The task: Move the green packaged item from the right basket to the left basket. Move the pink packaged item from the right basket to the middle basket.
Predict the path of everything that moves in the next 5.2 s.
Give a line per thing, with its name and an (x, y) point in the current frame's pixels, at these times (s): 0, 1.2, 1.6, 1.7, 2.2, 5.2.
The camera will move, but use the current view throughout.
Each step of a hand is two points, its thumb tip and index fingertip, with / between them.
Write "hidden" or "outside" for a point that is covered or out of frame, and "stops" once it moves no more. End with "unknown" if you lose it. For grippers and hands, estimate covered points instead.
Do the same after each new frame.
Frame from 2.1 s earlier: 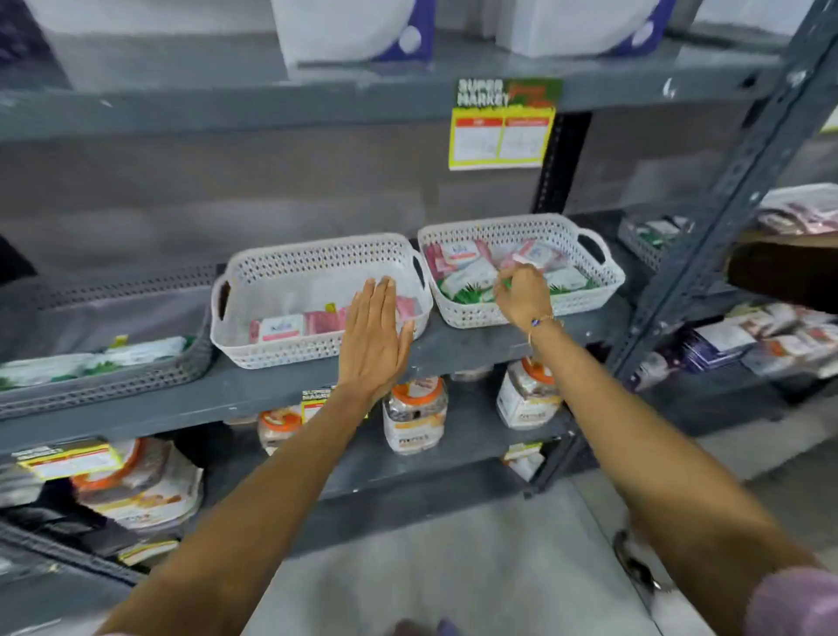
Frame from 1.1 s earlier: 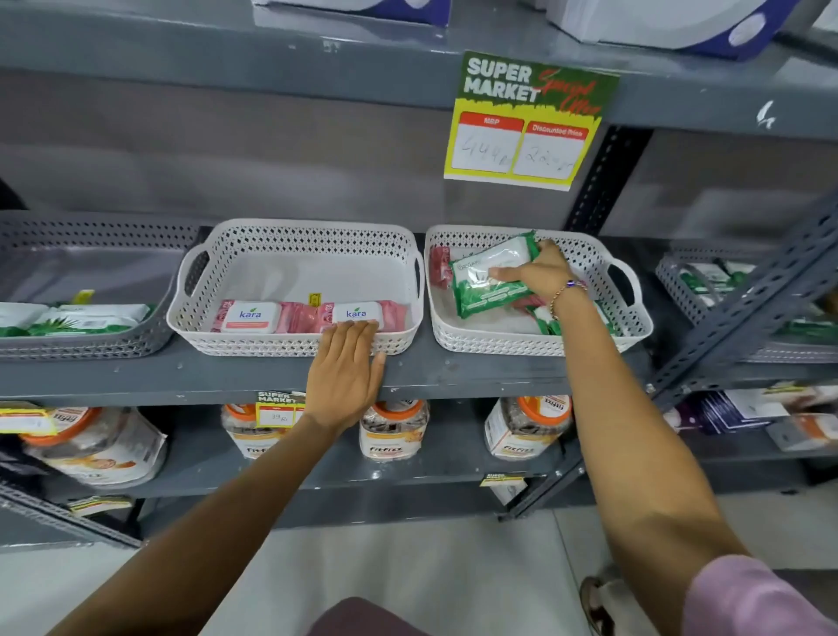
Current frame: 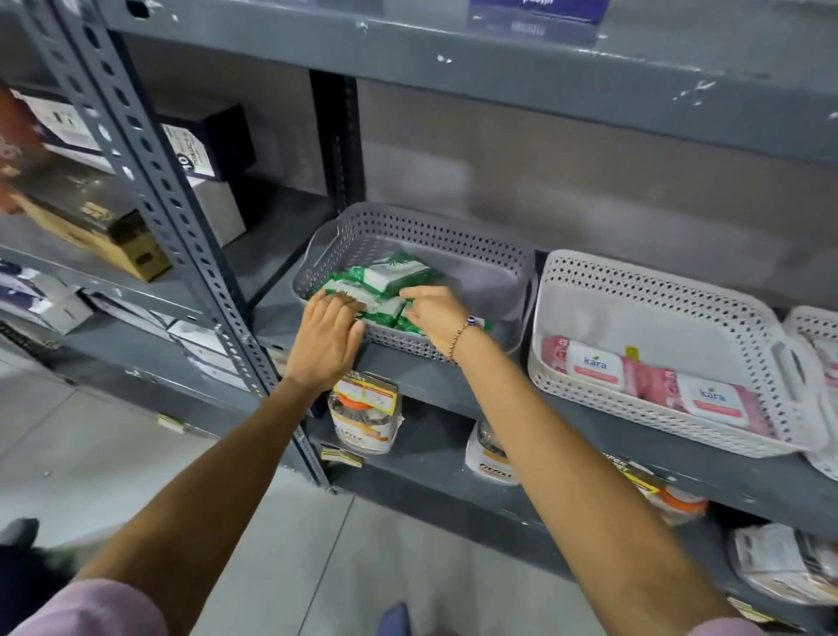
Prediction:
green and white wipes pack: hidden outside outside outside (658, 327) (458, 290)
pink Kara wipes pack: outside outside outside outside outside (613, 332)
left hand: (357, 319)/(355, 313) (778, 456)/(755, 429) (784, 454)/(755, 431) (791, 456)/(757, 432) (542, 356)/(521, 333) (608, 398)/(591, 382)
right hand: (414, 313)/(402, 298) outside outside outside (724, 331)/(724, 334) (656, 325)/(656, 335)

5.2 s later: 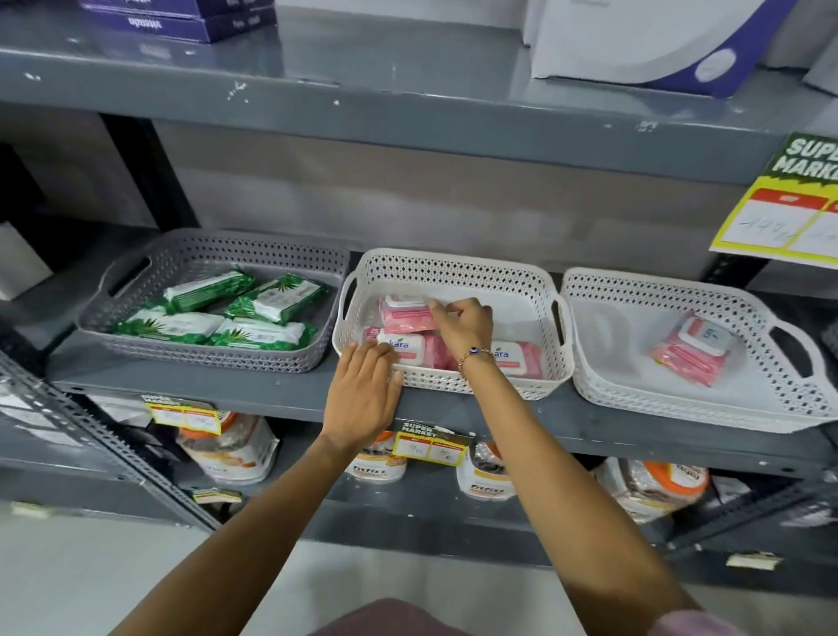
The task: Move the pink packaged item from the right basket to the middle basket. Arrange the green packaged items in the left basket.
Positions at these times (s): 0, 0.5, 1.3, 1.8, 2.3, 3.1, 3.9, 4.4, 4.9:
pink Kara wipes pack: (695, 349) (650, 328) (577, 295) (508, 306) (511, 309) (501, 311) (500, 312) (508, 321) (508, 321)

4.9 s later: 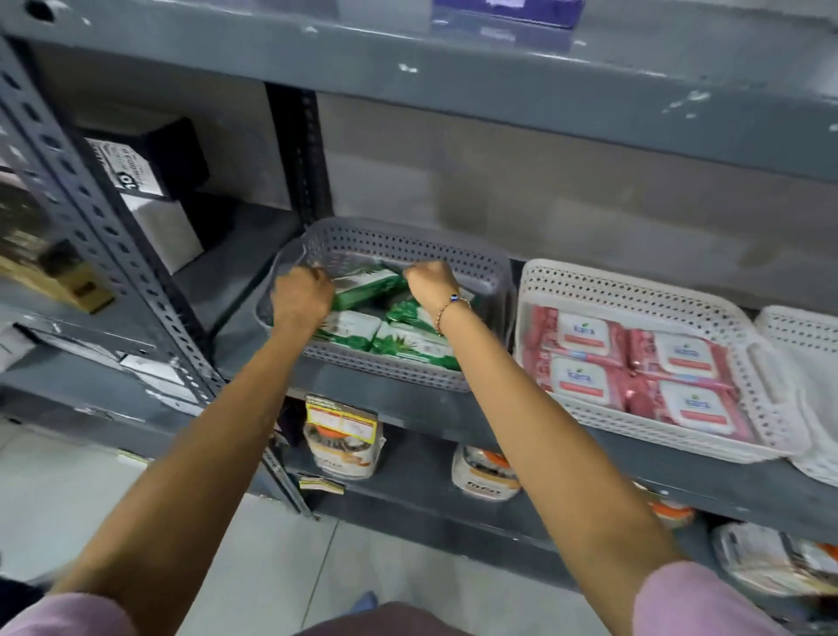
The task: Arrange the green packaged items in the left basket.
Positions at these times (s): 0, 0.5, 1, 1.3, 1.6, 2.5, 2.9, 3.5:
green and white wipes pack: (364, 286) (365, 274) (372, 269) (349, 270) (361, 283) (341, 277) (338, 279) (345, 281)
green and white wipes pack: (416, 311) (416, 311) (416, 311) (416, 311) (416, 311) (434, 300) (417, 298) (423, 297)
left hand: (315, 275)/(316, 302) (332, 266)/(328, 284) (372, 241)/(359, 266) (341, 254)/(324, 271) (370, 249)/(355, 263) (420, 268)/(396, 299) (363, 272)/(365, 275) (355, 304)/(344, 269)
right hand: (412, 279)/(420, 284) (374, 268)/(367, 267) (356, 280)/(351, 282) (358, 274)/(350, 273) (378, 306)/(373, 304) (438, 295)/(439, 305) (441, 297)/(444, 323) (384, 310)/(406, 296)

